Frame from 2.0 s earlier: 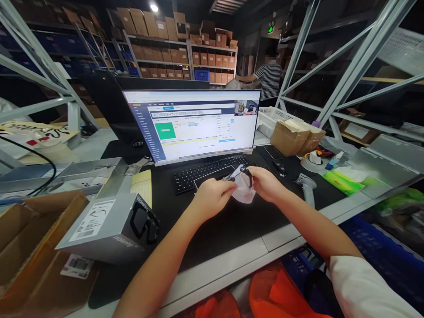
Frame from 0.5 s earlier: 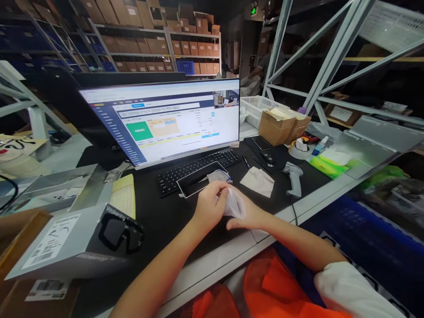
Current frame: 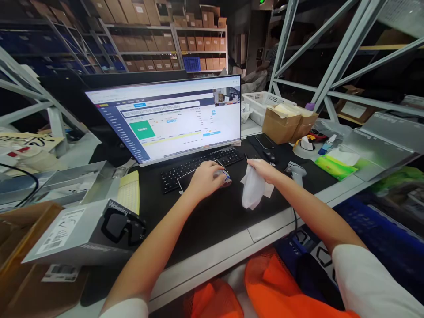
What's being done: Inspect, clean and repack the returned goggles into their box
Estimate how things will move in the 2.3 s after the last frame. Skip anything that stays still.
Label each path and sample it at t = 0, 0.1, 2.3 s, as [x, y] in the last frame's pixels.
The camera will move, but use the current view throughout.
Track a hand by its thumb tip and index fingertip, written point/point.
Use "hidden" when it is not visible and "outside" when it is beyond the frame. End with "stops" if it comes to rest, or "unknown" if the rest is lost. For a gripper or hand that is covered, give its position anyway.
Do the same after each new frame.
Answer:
white translucent protective sleeve: [252, 188] [249, 189] [234, 184]

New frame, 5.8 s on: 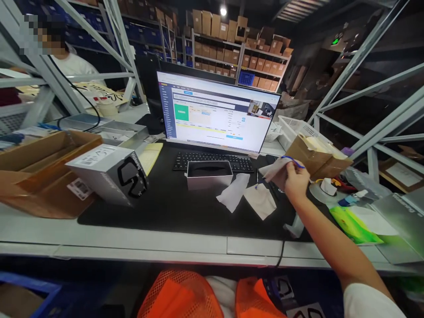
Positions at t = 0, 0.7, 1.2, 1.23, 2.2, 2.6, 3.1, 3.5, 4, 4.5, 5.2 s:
white translucent protective sleeve: [233, 192] [233, 192] [233, 192] [233, 192] [233, 192] [233, 192] [233, 192] [233, 192] [234, 192] [242, 181] [209, 163]
grey pouch with blue drawstring: [277, 171] [222, 167] [215, 173] [214, 172] [198, 166] [204, 159] [210, 156] [203, 157] [194, 152] [206, 162] [195, 158]
right hand: [290, 160]/[287, 162] [227, 151]/[227, 153] [217, 154]/[219, 154] [216, 154]/[218, 154] [201, 153]/[207, 164] [213, 154]/[220, 164] [217, 149]/[223, 161] [212, 159]/[218, 166] [241, 164]/[247, 175] [248, 161]/[246, 171] [216, 141]/[212, 139]

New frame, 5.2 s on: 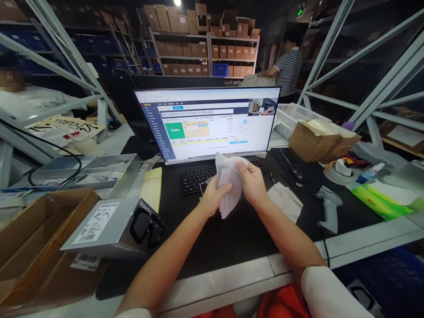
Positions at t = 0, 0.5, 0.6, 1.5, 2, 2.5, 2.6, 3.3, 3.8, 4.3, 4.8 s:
white translucent protective sleeve: [229, 183] [231, 204] [233, 204] [248, 174] [241, 185] [226, 191] [225, 193] [234, 182] [229, 181] [243, 182] [225, 185]
grey pouch with blue drawstring: [213, 184] [219, 187] [221, 188] [232, 194] [226, 190] [223, 189] [223, 189] [219, 189] [208, 181] [206, 191] [209, 178]
left hand: [232, 182]/[231, 174] [240, 200]/[243, 186] [237, 195]/[244, 184] [228, 195]/[233, 175] [225, 193]/[234, 171] [212, 188]/[226, 174] [213, 188]/[228, 175] [214, 184]/[227, 168] [206, 176]/[213, 163] [231, 193]/[245, 181] [206, 176]/[207, 163]
right hand: [238, 162]/[229, 158] [235, 181]/[223, 186] [240, 173]/[230, 188] [288, 145]/[268, 157] [263, 163]/[243, 172] [231, 175]/[217, 180] [228, 176]/[216, 183] [251, 157]/[238, 170] [246, 160]/[238, 166] [259, 156]/[247, 168] [238, 162]/[224, 176]

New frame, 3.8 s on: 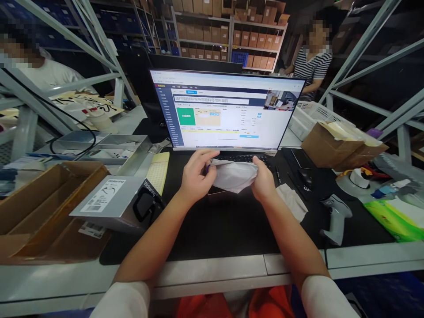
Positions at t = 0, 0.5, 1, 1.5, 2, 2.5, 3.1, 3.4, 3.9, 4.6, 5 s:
white translucent protective sleeve: [234, 175] [248, 178] [229, 178] [244, 164] [240, 168] [228, 181] [224, 183] [222, 180] hidden hidden hidden
grey pouch with blue drawstring: [213, 171] [209, 181] [214, 168] [217, 168] [231, 171] [227, 186] [224, 189] [221, 184] [229, 158] [261, 181] [246, 204]
left hand: [211, 166]/[220, 154] [234, 187]/[252, 177] [212, 167]/[214, 153] [222, 167]/[215, 167] [228, 177]/[222, 189] [228, 169]/[226, 160] [224, 171]/[223, 175] [225, 170]/[219, 172] [224, 172]/[222, 160] [238, 181]/[241, 174] [233, 192]/[234, 193]
right hand: [255, 156]/[245, 160] [270, 153]/[255, 164] [247, 156]/[229, 169] [265, 150]/[250, 154] [250, 161]/[245, 176] [229, 170]/[235, 182] [241, 182]/[228, 168] [236, 176]/[235, 181] [249, 186]/[251, 197] [260, 185]/[263, 198] [262, 175]/[266, 191]

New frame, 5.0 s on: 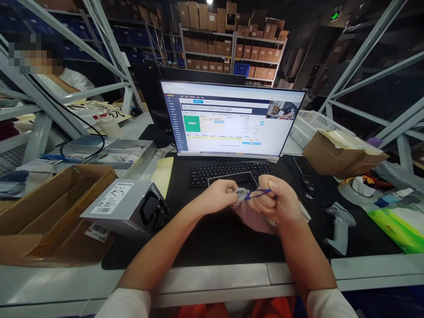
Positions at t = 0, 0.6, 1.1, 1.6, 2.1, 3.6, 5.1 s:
grey pouch with blue drawstring: [250, 208] [217, 185] [226, 195] [286, 168] [290, 157] [252, 231] [254, 236]
black zippered goggle case: [235, 180] [235, 180] [239, 183] [241, 184] [238, 172] [249, 239] [255, 233]
left hand: [237, 197]/[238, 198] [192, 152]/[184, 175] [206, 166]/[214, 183] [237, 191]/[227, 193] [227, 176]/[214, 184] [248, 245]/[242, 226] [252, 260]/[251, 253]
right hand: [267, 180]/[270, 195] [260, 167]/[272, 181] [232, 196]/[235, 184] [311, 146]/[303, 158] [316, 145]/[314, 157] [262, 226]/[261, 226] [272, 230]/[275, 237]

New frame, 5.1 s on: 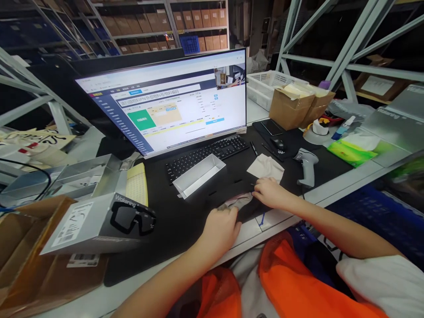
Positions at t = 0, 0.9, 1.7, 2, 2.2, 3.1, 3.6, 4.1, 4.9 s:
grey pouch with blue drawstring: [238, 203] [231, 195] [224, 209] [231, 201] [231, 201] hidden hidden hidden hidden
black zippered goggle case: [238, 200] [234, 190] [226, 212] [234, 204] [241, 195] [239, 194] [237, 197] [238, 195] [222, 179]
left hand: [240, 221]/[238, 217] [252, 212]/[252, 206] [226, 222]/[223, 220] [224, 218]/[218, 217] [240, 215]/[233, 192] [236, 211]/[227, 183] [232, 208]/[226, 185] [233, 191]/[237, 185] [186, 181]/[195, 189]
right hand: [252, 192]/[257, 196] [249, 190]/[248, 192] [236, 210]/[220, 212] [257, 185]/[244, 183] [259, 189]/[247, 182] [254, 193]/[260, 193] [235, 189]/[245, 194] [236, 194]/[235, 190] [250, 176]/[252, 178]

